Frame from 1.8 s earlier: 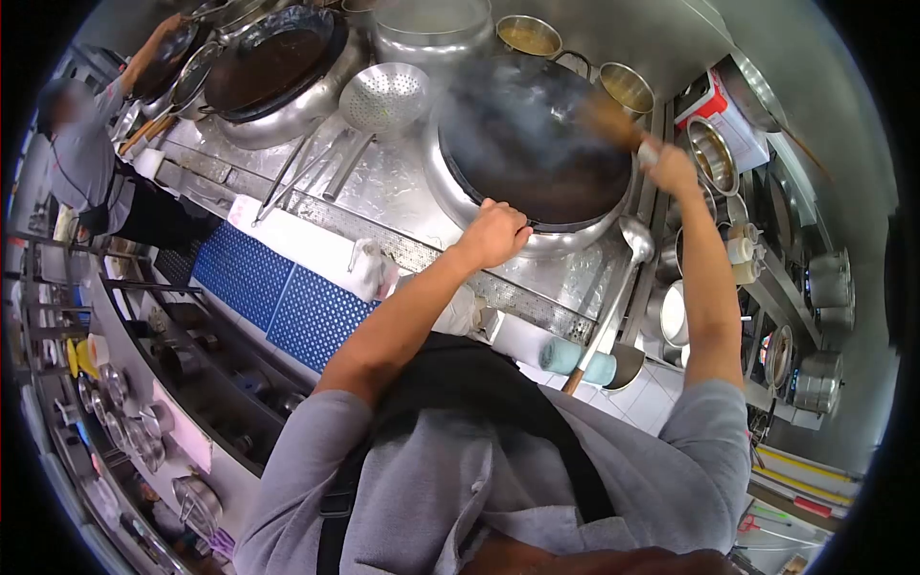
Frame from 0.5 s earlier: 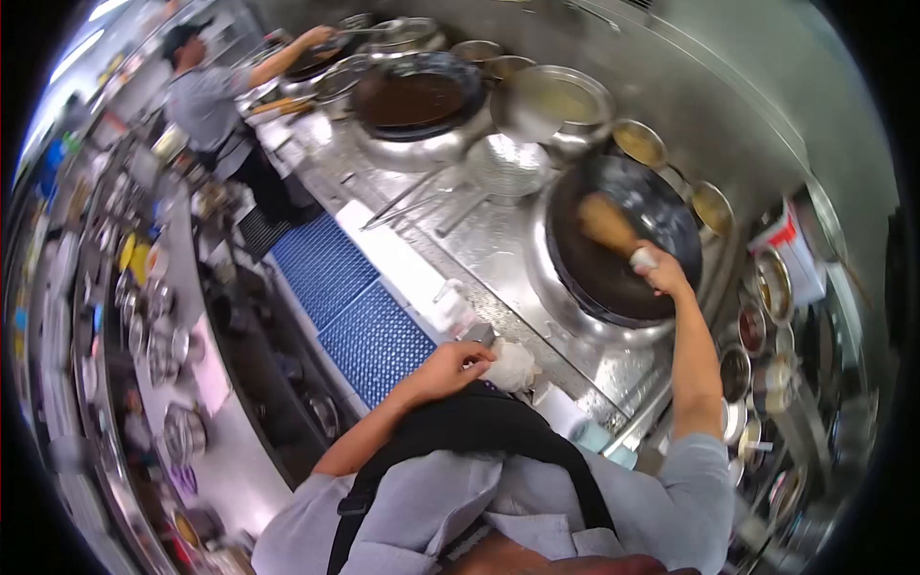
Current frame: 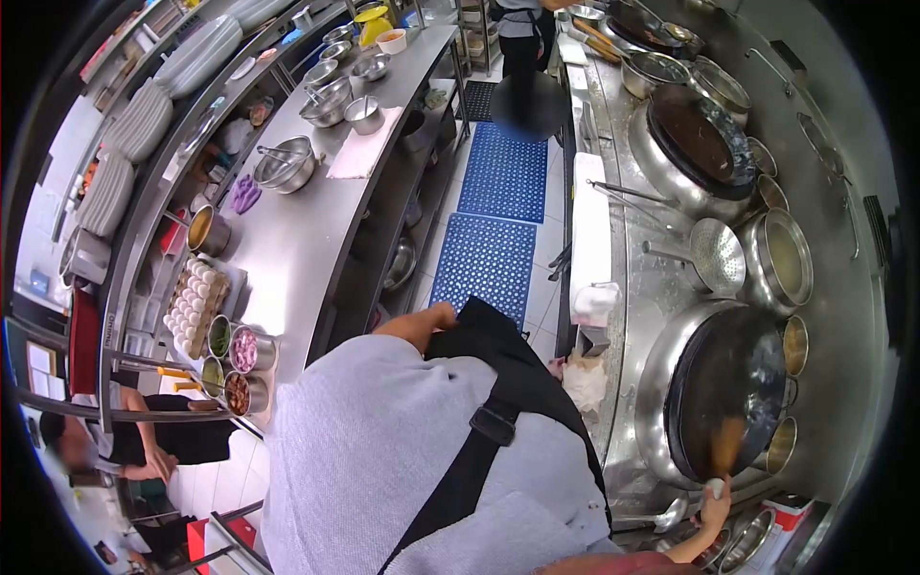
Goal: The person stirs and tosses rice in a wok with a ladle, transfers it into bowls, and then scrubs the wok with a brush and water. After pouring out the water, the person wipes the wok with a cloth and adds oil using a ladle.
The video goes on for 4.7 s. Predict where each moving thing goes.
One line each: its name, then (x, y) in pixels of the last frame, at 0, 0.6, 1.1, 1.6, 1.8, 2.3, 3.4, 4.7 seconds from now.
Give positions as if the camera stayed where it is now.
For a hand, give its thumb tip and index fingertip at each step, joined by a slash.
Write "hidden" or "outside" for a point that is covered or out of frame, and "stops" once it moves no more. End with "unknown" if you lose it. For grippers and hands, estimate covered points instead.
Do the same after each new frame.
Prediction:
bamboo wok brush: (724, 453) (663, 488) (630, 491) hidden hidden hidden (622, 495) (622, 495)
left hand: (451, 326)/(447, 324) (471, 328)/(467, 329) (424, 336)/(421, 339) (377, 375)/(375, 376) (391, 381)/(389, 380) (379, 399)/(376, 401) (403, 325)/(396, 330) (409, 309)/(409, 311)
right hand: (712, 486)/(730, 472) (621, 493)/(632, 506) (576, 451)/(596, 448) (536, 363)/(535, 363) (535, 359)/(532, 360) (519, 353)/(515, 359) (502, 436)/(497, 440) (487, 429)/(489, 432)

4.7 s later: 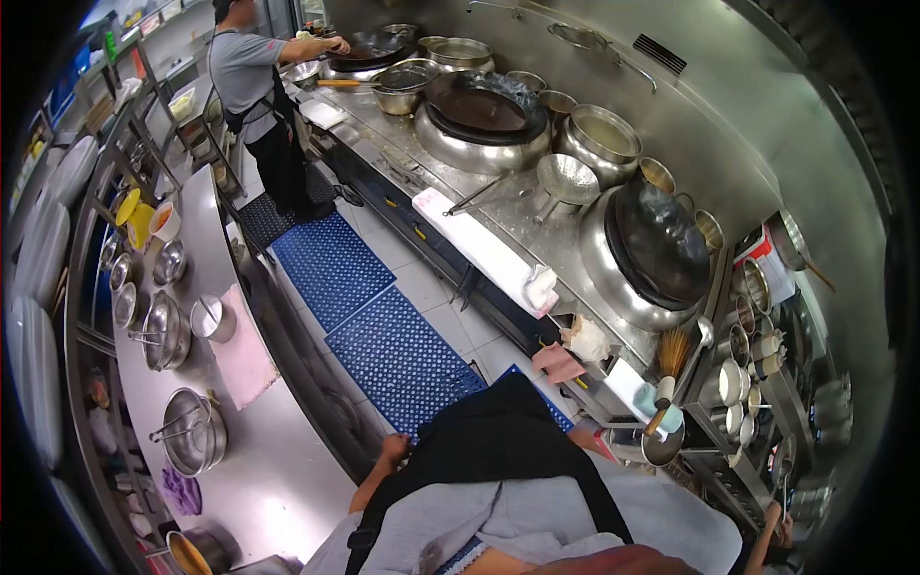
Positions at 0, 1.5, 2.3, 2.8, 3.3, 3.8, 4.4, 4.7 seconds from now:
fine mesh strainer with wire handle: (579, 37) (577, 30) (408, 65) (402, 72) stops
long steel ladle: (686, 372) hidden hidden hidden hidden (681, 329) (692, 321) (680, 210)
small white cloth: (539, 286) (539, 286) (539, 286) (539, 286) (539, 286) (539, 286) (531, 247) (453, 160)
left hand: (410, 437)/(410, 439) (352, 345)/(351, 354) (330, 202)/(329, 209) (316, 312)/(314, 316) (374, 220)/(369, 229) (517, 241)/(520, 245) (541, 230)/(547, 243) (463, 144)/(470, 153)
right hand: (562, 434)/(564, 434) (603, 60)/(601, 61) (403, 94)/(400, 98) (382, 107)/(374, 116) (429, 279)/(430, 278) (634, 435)/(633, 443) (675, 421)/(673, 424) (673, 310)/(672, 314)

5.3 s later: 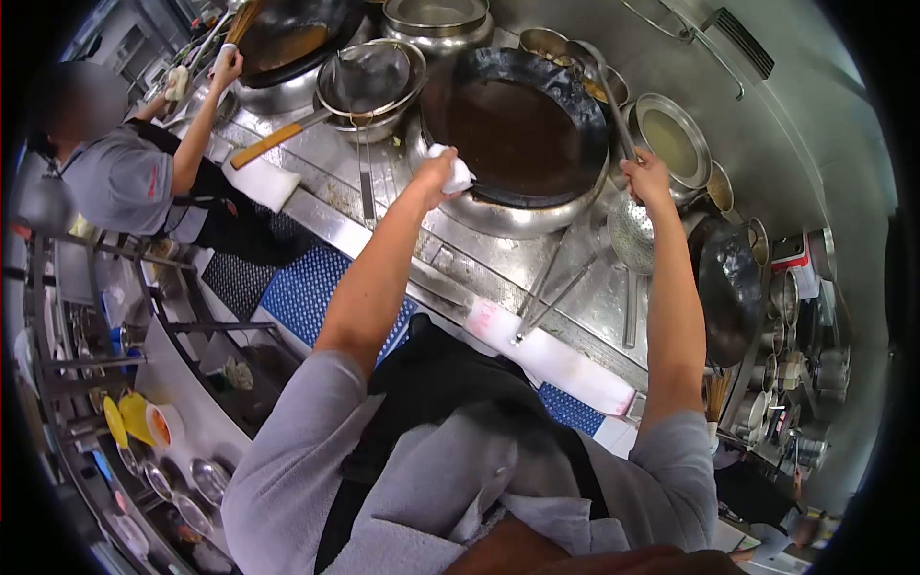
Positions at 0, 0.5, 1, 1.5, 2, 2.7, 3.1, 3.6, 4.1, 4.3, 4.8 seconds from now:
long steel ladle: (615, 111) (590, 89) (578, 67) (542, 33) (518, 16) (511, 6) (504, 0) outside outside outside outside
small white cloth: (451, 171) (467, 177) (454, 174) (424, 159) (413, 146) (409, 137) (408, 132) (407, 125) (408, 120) (410, 117) (405, 108)
large black wok: (515, 126) (515, 126) (509, 117) (484, 92) (472, 80) (467, 71) (464, 67) (463, 60) (462, 55) (460, 52) (454, 38)
left hand: (451, 149)/(457, 159) (468, 163)/(471, 168) (454, 162)/(457, 164) (424, 148)/(427, 146) (410, 132)/(416, 134) (405, 122)/(409, 125) (402, 117)/(408, 120) (402, 110)/(407, 113) (402, 104)/(406, 109) (402, 102)/(407, 108) (394, 92)/(399, 98)
right hand: (626, 164)/(626, 162) (615, 144)/(617, 129) (611, 131)/(611, 110) (585, 93)/(580, 75) (563, 65)/(566, 43) (559, 53)/(554, 36) (553, 46)/(545, 34) (557, 36)/(561, 13) (554, 24)/(557, 3) (553, 15)/outside outside

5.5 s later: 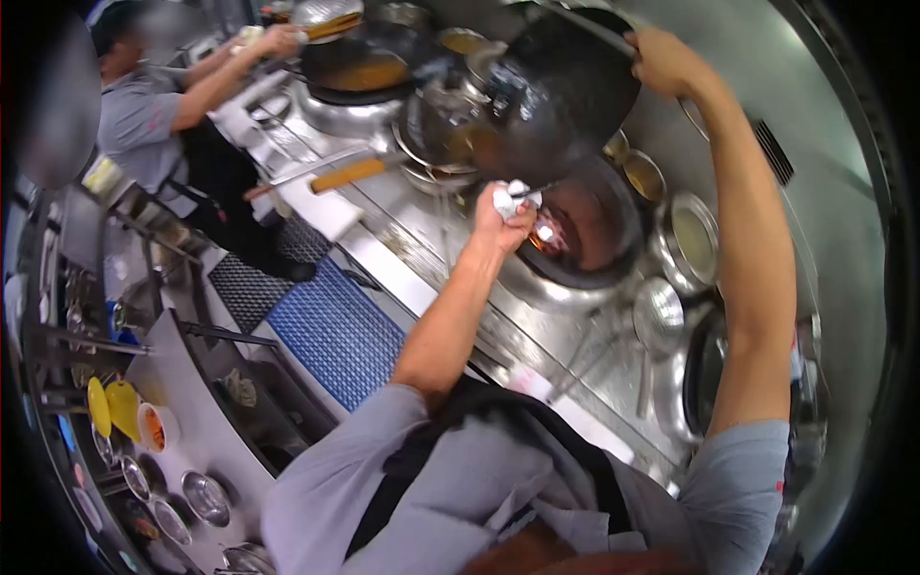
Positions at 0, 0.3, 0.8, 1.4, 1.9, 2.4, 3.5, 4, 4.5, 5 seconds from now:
long steel ladle: (582, 23) (672, 118) (721, 277) (720, 295) (631, 321) (705, 383) (758, 365) (726, 298) (719, 286) (633, 303)
small white cloth: (513, 200) (552, 243) (543, 277) (522, 283) (476, 461) (537, 256) (626, 462) (621, 461) (621, 461) hidden
large black wok: (553, 98) (607, 166) (616, 232) (607, 243) (586, 235) (595, 228) (573, 207) stops
left hand: (509, 186)/(522, 190) (554, 231)/(563, 238) (553, 270)/(552, 272) (541, 291)/(518, 288) (490, 458)/(487, 444) (547, 246)/(537, 252) (635, 468)/(634, 447) (604, 448)/(601, 430) (428, 271)/(411, 267) (461, 238)/(459, 230)
right hand: (648, 72)/(635, 47) (707, 174)/(703, 145) (704, 307)/(704, 306) (736, 320)/(719, 312) (632, 373)/(636, 356) (666, 448)/(675, 431) (733, 403)/(734, 391) (724, 320)/(723, 321) (738, 319)/(725, 313) (642, 362)/(639, 344)

